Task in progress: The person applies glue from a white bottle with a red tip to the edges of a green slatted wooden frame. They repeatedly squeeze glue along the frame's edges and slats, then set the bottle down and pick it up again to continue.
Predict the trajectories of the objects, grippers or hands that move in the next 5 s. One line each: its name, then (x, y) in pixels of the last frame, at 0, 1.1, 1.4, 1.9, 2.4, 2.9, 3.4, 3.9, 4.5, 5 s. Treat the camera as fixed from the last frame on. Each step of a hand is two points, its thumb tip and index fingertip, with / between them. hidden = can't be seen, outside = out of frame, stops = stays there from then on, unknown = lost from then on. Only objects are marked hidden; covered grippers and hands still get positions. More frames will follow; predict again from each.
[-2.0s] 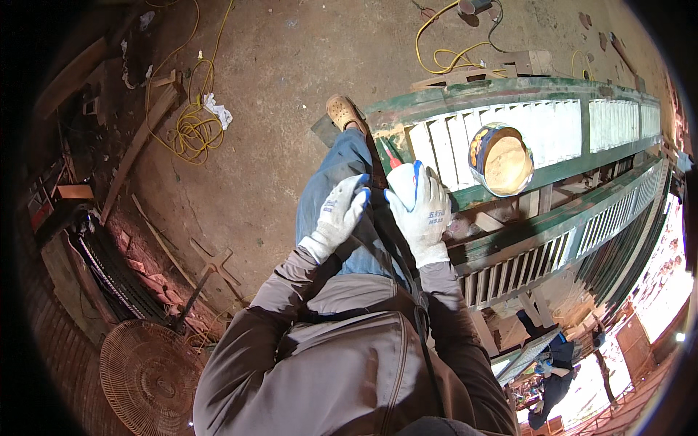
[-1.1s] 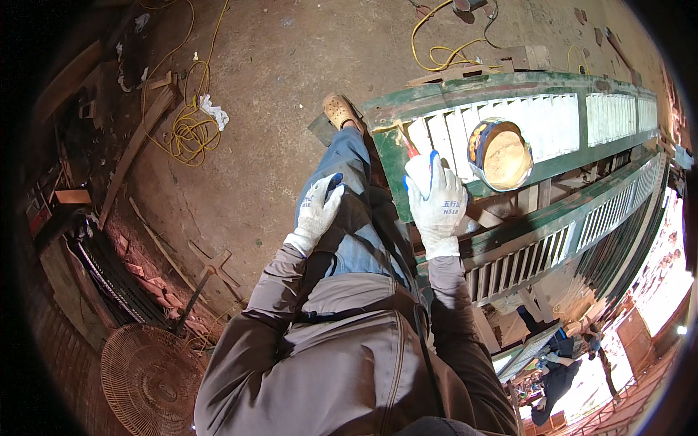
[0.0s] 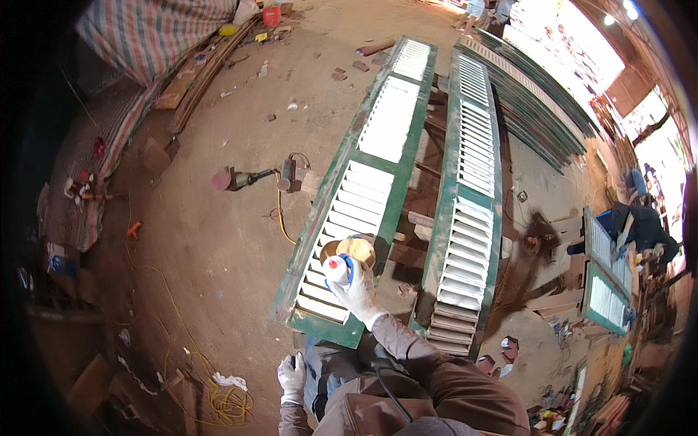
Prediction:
white glue bottle with red tip: (337, 269) (348, 271) (316, 295) (235, 256) (247, 195) (257, 150) (253, 147) (248, 142) (201, 167) (204, 187)
round tin with tan filler: (349, 255) (359, 260) (319, 284) (239, 241) (252, 182) (259, 139) (256, 141) (250, 140) (206, 164) (209, 185)
left hand: (300, 354)/(298, 363) (255, 352)/(246, 354) (205, 351)/(201, 352) (189, 295)/(191, 295) (197, 222)/(197, 223) (197, 117)/(208, 118) (201, 148)/(204, 151) (217, 148)/(217, 160) (202, 179)/(204, 183) (203, 192)/(206, 194)
right hand: (328, 281)/(343, 258) (355, 289)/(357, 285) (308, 314)/(311, 309) (234, 272)/(238, 267) (240, 205)/(243, 202) (249, 157)/(252, 151) (249, 152)/(249, 149) (246, 152)/(246, 149) (210, 164)/(212, 154) (228, 186)/(240, 192)

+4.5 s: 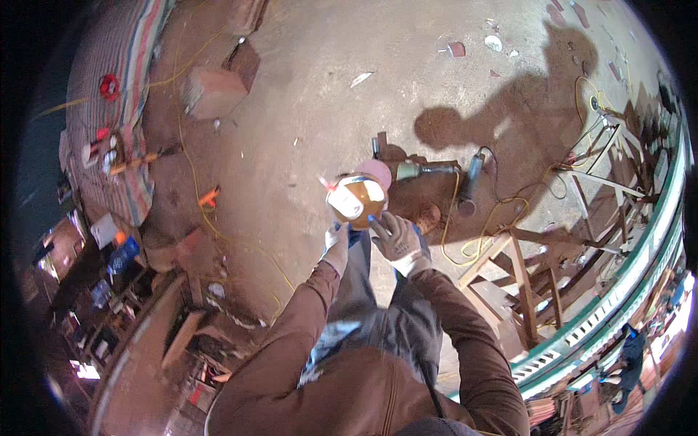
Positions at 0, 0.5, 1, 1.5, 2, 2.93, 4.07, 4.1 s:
white glue bottle with red tip: (344, 201) (319, 147) (343, 146) stops
round tin with tan filler: (358, 201) (329, 146) (346, 139) stops
green angle grinder with large reddish sanding disc: (401, 171) (398, 173) (410, 178) (396, 270) (400, 374) (458, 408) (488, 362) (484, 362)
left hand: (346, 216)/(348, 216) (319, 161)/(324, 162) (336, 175)/(332, 168) (364, 251)/(374, 241) (368, 374)/(368, 357) (451, 419)/(452, 411) (475, 366)/(472, 348) (472, 364)/(468, 347)
right hand: (378, 234)/(380, 212) (371, 174)/(388, 178) (387, 193)/(389, 193) (396, 309)/(400, 303) (413, 393)/(411, 381) (407, 422)/(427, 408) (449, 394)/(463, 379) (449, 393)/(463, 378)

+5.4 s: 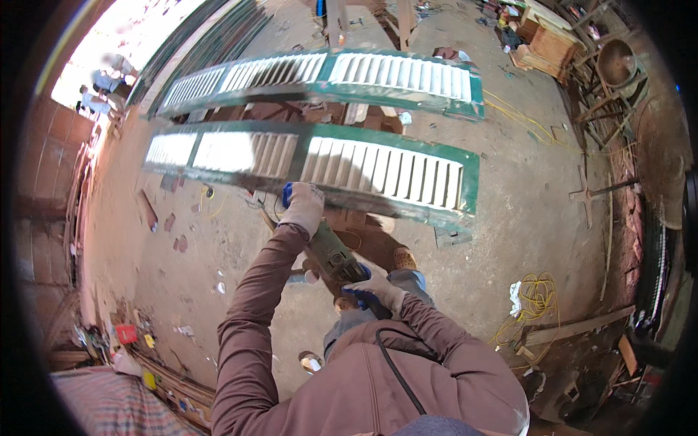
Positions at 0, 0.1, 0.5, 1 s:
green angle grinder with large reddish sanding disc: (330, 255) (342, 237) (367, 163) (366, 175)
left hand: (309, 209)/(309, 205) (335, 190)/(331, 185) (411, 194)/(405, 183) (357, 220)/(365, 224)
right hand: (345, 286)/(345, 268) (355, 270)/(353, 256) (379, 218)/(370, 221) (391, 204)/(388, 218)

